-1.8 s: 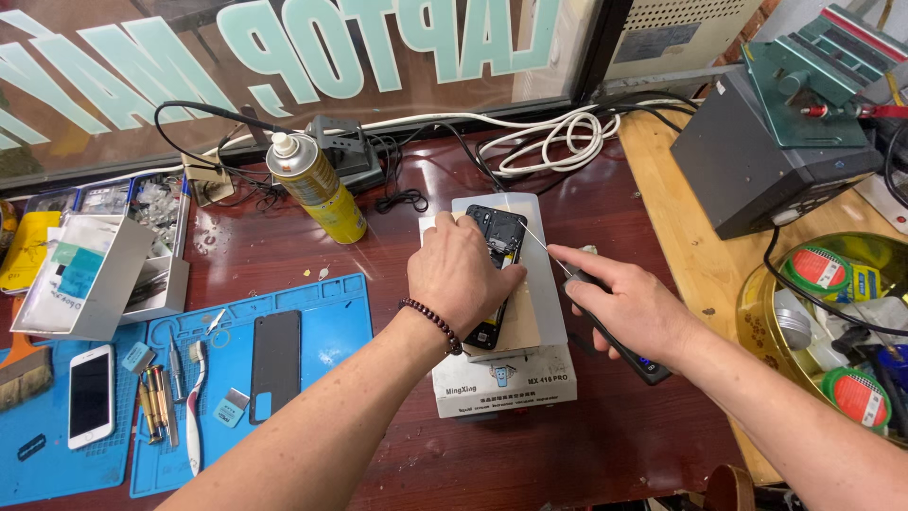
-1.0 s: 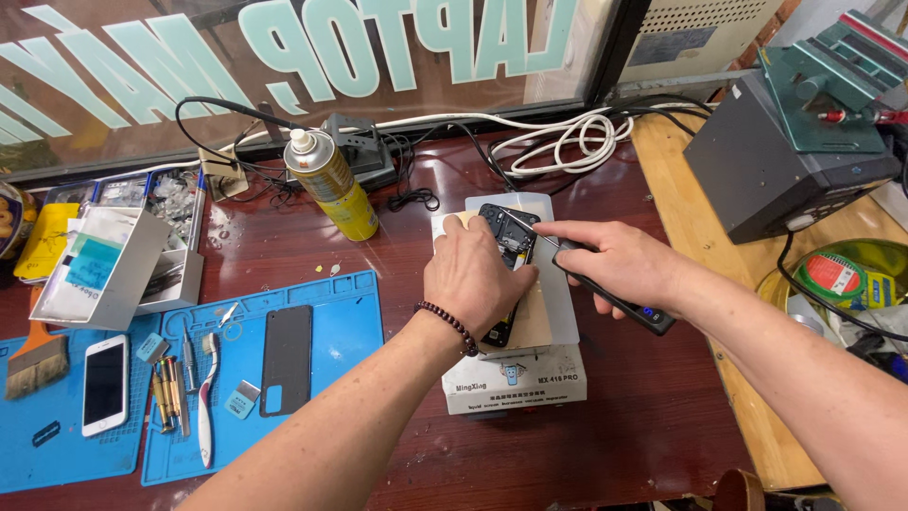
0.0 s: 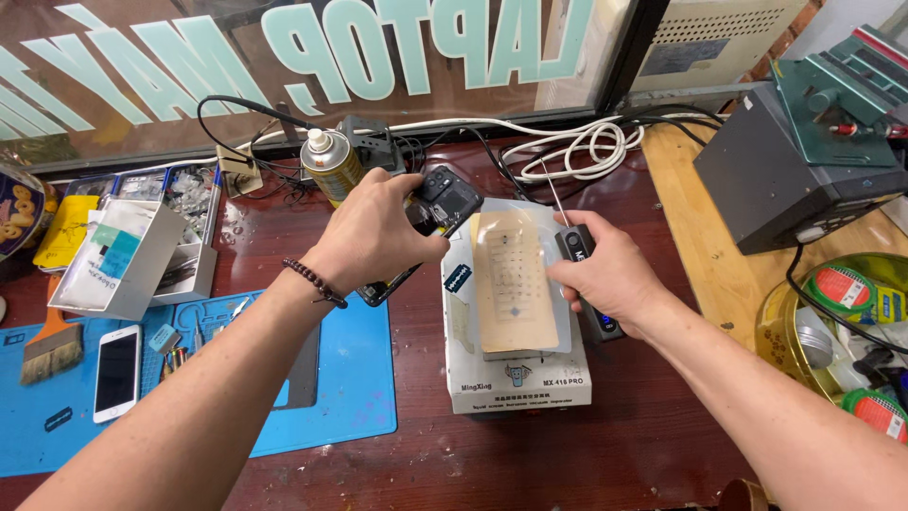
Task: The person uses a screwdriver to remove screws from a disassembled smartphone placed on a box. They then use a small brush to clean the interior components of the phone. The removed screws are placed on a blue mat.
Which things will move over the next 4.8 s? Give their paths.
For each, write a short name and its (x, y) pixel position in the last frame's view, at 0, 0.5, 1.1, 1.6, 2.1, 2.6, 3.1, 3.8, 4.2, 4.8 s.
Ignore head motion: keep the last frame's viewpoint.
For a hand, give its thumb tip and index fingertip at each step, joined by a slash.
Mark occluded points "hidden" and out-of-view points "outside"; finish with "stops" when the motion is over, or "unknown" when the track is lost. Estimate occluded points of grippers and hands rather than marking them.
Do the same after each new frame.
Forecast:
opened black smartphone: (420, 231) (465, 256) (491, 250) (495, 251) (493, 249) (495, 251) (501, 253) (504, 252) (506, 252) (498, 254)
black electric screwdriver: (589, 281) (576, 271) (615, 323) (631, 300) (626, 292) (624, 288) (635, 277) (636, 281) (637, 285) (618, 304)
left hand: (441, 243)/(416, 178) (469, 289)/(471, 222) (523, 287)/(486, 245) (525, 279)/(491, 244) (523, 278)/(489, 243) (525, 279)/(489, 244) (533, 281)/(497, 239) (537, 282)/(499, 237) (541, 283)/(499, 240) (525, 283)/(485, 238)
right hand: (551, 273)/(552, 223) (535, 267)/(538, 214) (561, 291)/(550, 250) (575, 277)/(555, 237) (575, 276)/(559, 236) (572, 271)/(555, 237) (566, 259)/(543, 228) (567, 262)/(546, 230) (572, 263)/(550, 233) (550, 277)/(531, 249)

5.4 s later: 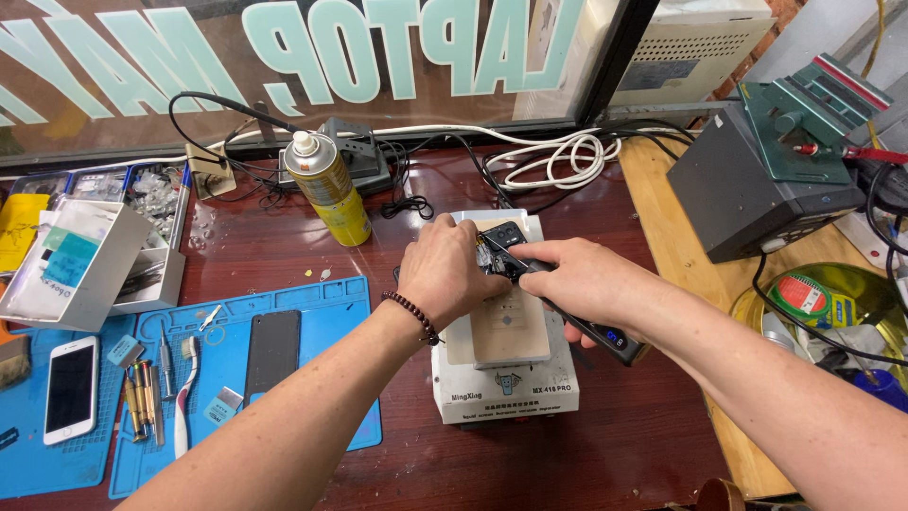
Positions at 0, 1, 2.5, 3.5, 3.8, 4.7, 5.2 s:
black electric screwdriver: (579, 314) (582, 302) (614, 315) (572, 360) (571, 355) (554, 349) (593, 367)
right hand: (525, 283)/(510, 251) (529, 277)/(514, 247) (554, 279)/(540, 245) (523, 320)/(515, 277) (517, 312)/(511, 272) (506, 300)/(504, 264) (538, 324)/(530, 283)

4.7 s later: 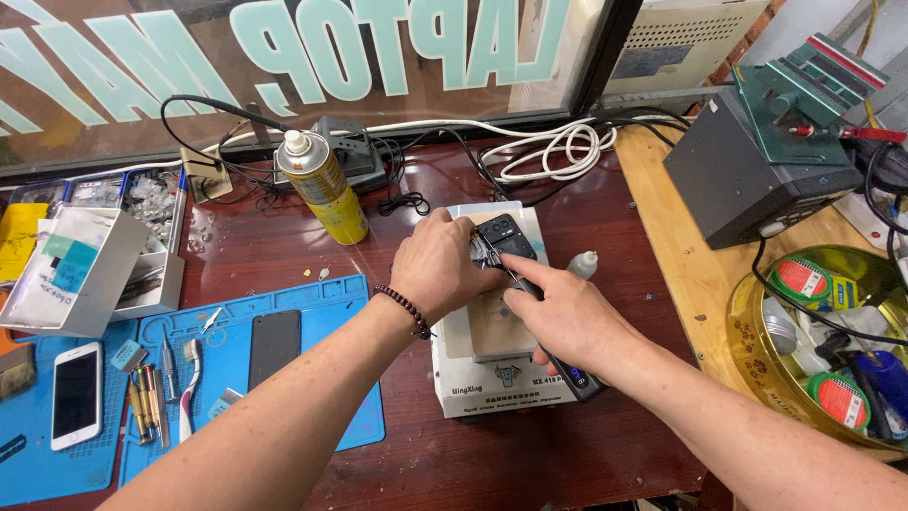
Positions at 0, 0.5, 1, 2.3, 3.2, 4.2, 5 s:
opened black smartphone: (474, 254) (474, 255) (472, 259) (459, 230) (463, 264) (463, 260) (453, 258)
black electric screwdriver: (553, 341) (593, 358) (603, 364) (569, 311) (594, 334) (572, 329) (552, 326)
left hand: (500, 280)/(467, 243) (502, 285)/(465, 247) (499, 288)/(461, 248) (445, 217)/(446, 210) (432, 265)/(412, 268) (517, 281)/(497, 242) (502, 278)/(490, 236)
right hand: (504, 294)/(501, 258) (536, 316)/(528, 276) (552, 322)/(543, 278) (529, 287)/(543, 252) (543, 293)/(536, 255) (532, 287)/(527, 254) (520, 283)/(512, 250)

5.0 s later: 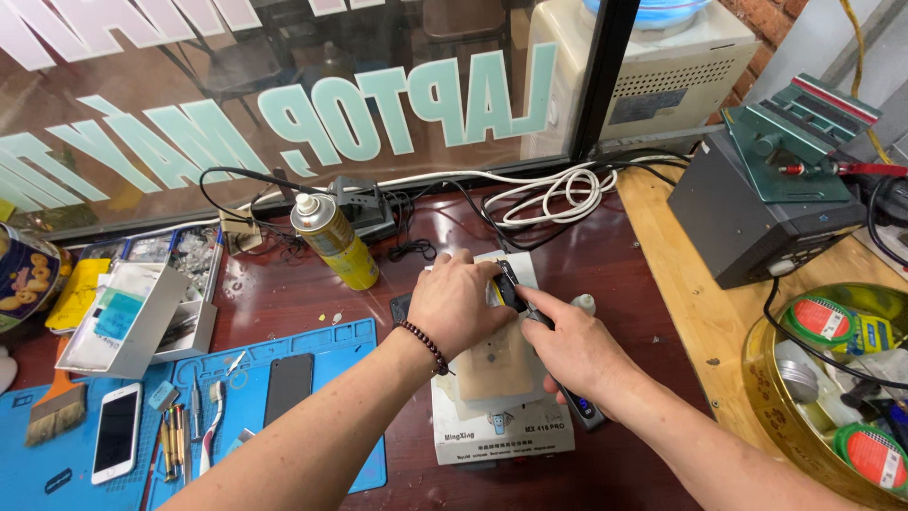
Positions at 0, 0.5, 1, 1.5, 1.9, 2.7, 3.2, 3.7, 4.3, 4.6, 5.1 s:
black electric screwdriver: (559, 366) (558, 369) (566, 368) (564, 371) (565, 369) (577, 386) (581, 398) (590, 421) (600, 424) (608, 406) (617, 406)
left hand: (509, 317)/(497, 276) (514, 314)/(502, 271) (522, 317)/(507, 280) (518, 315)/(504, 280) (515, 317)/(504, 277) (516, 315)/(507, 274) (518, 318)/(505, 273) (530, 310)/(504, 275) stops
right hand: (523, 323)/(518, 289) (524, 327)/(524, 291) (528, 323)/(534, 287) (524, 325)/(532, 288) (528, 323)/(529, 288) (537, 335)/(539, 296) (539, 348)/(540, 305) (546, 369)/(551, 320) (553, 375)/(553, 324) (559, 362)/(555, 315) (565, 364)/(557, 314)

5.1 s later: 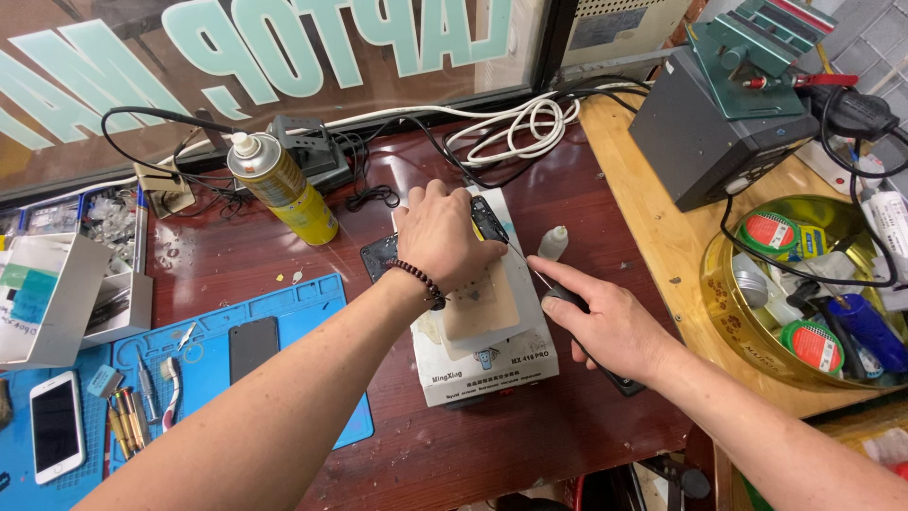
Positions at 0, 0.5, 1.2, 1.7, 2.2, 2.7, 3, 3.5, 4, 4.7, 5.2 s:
black electric screwdriver: (590, 338) (583, 333) (581, 320) (577, 325) (568, 298) (510, 324) (508, 322) (510, 318) (514, 318) stops
left hand: (502, 254)/(465, 219) (502, 254)/(465, 220) (490, 258)/(479, 226) (439, 226)/(414, 203) (412, 246)/(409, 244) (421, 234)/(429, 232) (425, 234)/(431, 230) (429, 233)/(437, 234) (431, 232)/(439, 234) (439, 232)/(444, 232) (441, 232)/(445, 234)
right hand: (540, 304)/(527, 256) (537, 300)/(531, 256) (535, 289)/(522, 243) (525, 294)/(510, 255) (513, 263)/(501, 218) (452, 293)/(436, 247) (452, 291)/(440, 250) (457, 290)/(447, 250) (459, 289)/(451, 245) (464, 287)/(458, 245) (465, 286)/(460, 243)

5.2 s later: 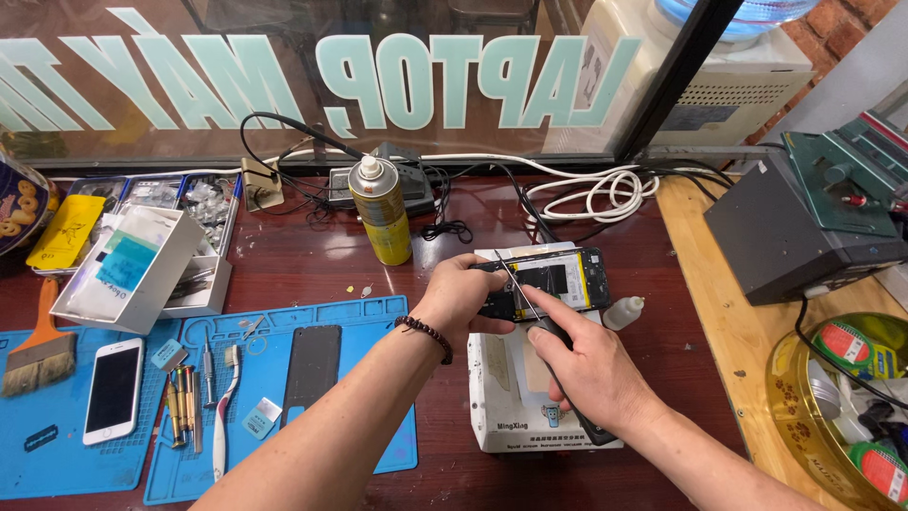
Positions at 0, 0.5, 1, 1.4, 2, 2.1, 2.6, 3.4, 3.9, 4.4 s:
black electric screwdriver: (572, 378) (569, 372) (570, 370) (591, 371) (596, 360) (596, 353) (610, 343) (547, 330) (516, 341) (585, 363)
left hand: (505, 273)/(505, 275) (501, 267)/(503, 268) (496, 271)/(498, 271) (498, 278)/(491, 280) (563, 225)/(575, 231) (563, 220)/(575, 226) (575, 203)/(587, 212) (510, 182)/(522, 185) (433, 162)/(445, 168) (326, 297)/(320, 301)
right hand: (527, 330)/(523, 286) (528, 325)/(520, 283) (542, 315)/(537, 272) (560, 320)/(551, 286) (587, 293)/(562, 269) (592, 284)/(564, 266) (604, 274)/(578, 259) (531, 263)/(515, 258) (484, 286)/(475, 270) (558, 305)/(543, 292)

